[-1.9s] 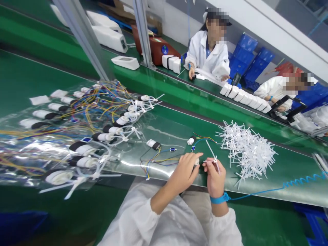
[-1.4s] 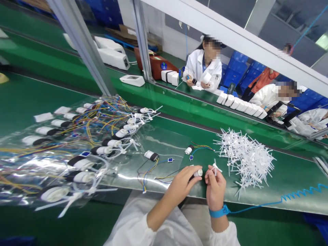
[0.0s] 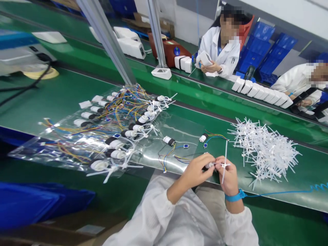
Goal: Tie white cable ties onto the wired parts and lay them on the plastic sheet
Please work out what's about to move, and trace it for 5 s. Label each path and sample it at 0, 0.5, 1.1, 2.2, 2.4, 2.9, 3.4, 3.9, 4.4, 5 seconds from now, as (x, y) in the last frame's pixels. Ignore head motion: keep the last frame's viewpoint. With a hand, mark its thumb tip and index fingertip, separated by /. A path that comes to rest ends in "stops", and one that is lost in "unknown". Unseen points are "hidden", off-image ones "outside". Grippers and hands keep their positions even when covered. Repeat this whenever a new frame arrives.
white cable tie piece: (224, 165) (222, 159) (227, 157) (226, 157) (225, 157) (225, 158) (220, 162) (225, 157) (222, 161) (223, 161)
left hand: (213, 165)/(216, 167) (210, 158)/(213, 161) (213, 165)/(216, 154) (215, 165)/(215, 159) (214, 166)/(215, 160) (214, 165)/(215, 160) (213, 167)/(216, 160) (214, 163)/(214, 159) (214, 165)/(213, 165) (214, 166)/(213, 158)
right hand: (215, 164)/(216, 164) (214, 162)/(213, 156) (217, 160)/(217, 159) (215, 162)/(216, 162) (215, 162)/(216, 161) (215, 162)/(215, 162) (214, 163)/(213, 163) (216, 162)/(215, 159) (214, 162)/(213, 162) (215, 163)/(213, 163)

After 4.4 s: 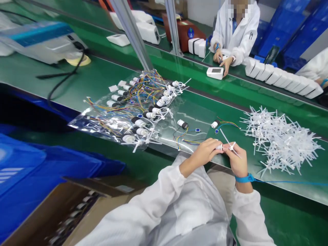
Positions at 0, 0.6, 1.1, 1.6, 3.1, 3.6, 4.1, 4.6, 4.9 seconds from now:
left hand: (223, 150)/(222, 150) (223, 150)/(223, 143) (222, 150)/(224, 143) (225, 150)/(224, 144) (215, 141)/(217, 135) (219, 145)/(221, 144) stops
right hand: (223, 148)/(223, 148) (224, 148)/(222, 148) (224, 149)/(220, 148) (225, 148)/(224, 146) (233, 144)/(231, 136) (228, 145)/(224, 145) (228, 145)/(224, 145) (225, 147)/(222, 147) (225, 147)/(222, 148)

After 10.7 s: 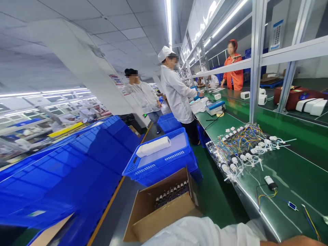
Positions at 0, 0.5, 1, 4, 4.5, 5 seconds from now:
black and white wired motor part: hidden outside outside (213, 144) stops

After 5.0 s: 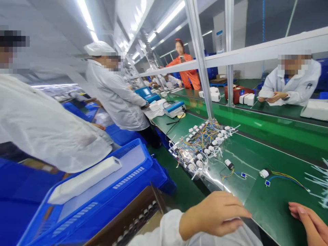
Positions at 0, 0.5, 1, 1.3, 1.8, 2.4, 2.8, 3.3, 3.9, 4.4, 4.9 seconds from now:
black and white wired motor part: (229, 165) (229, 165) (229, 165) (232, 172) (232, 162) (257, 180) (285, 208) (298, 207) (288, 203) (276, 193) (278, 194)
left hand: (241, 227)/(252, 221) (241, 194)/(247, 191) (233, 183)/(237, 184) (240, 186)/(238, 174) (236, 172)/(236, 175) (258, 186)/(255, 186) (292, 210)/(287, 210) (276, 199)/(274, 195) (285, 209)/(286, 203) (277, 198)/(278, 191) (277, 198)/(283, 194)
right hand: (296, 210)/(290, 207) (297, 206)/(288, 206) (297, 205)/(287, 207) (297, 205)/(287, 207) (297, 203)/(285, 206) (294, 207)/(279, 202) (298, 217)/(280, 196) (290, 206)/(286, 195) (290, 206)/(297, 190) outside outside

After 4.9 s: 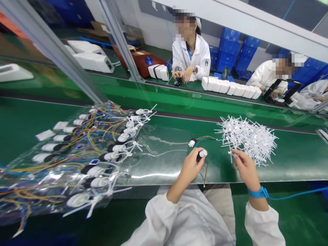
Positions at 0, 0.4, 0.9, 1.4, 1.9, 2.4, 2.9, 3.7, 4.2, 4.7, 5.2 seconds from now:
black and white wired motor part: (202, 154) (199, 156) (200, 160) (203, 160) (204, 159) stops
white cable tie piece: (230, 152) (218, 155) (217, 153) (217, 154) (223, 150) (223, 150) (221, 151) (223, 155) stops
left hand: (202, 158)/(205, 152) (202, 157)/(203, 155) (206, 160)/(203, 160) (207, 162)/(208, 160) (210, 162)/(208, 159) (211, 163)/(208, 160) (210, 162)/(211, 158) (210, 161)/(211, 159) stops
right hand: (234, 155)/(230, 150) (221, 157)/(219, 154) (215, 155)/(222, 149) (215, 154)/(221, 147) (217, 153)/(223, 145) (216, 155)/(222, 144) (215, 156)/(218, 151) (216, 157)/(219, 157) (214, 157)/(219, 156) (214, 157)/(219, 157) (212, 158)/(218, 157)

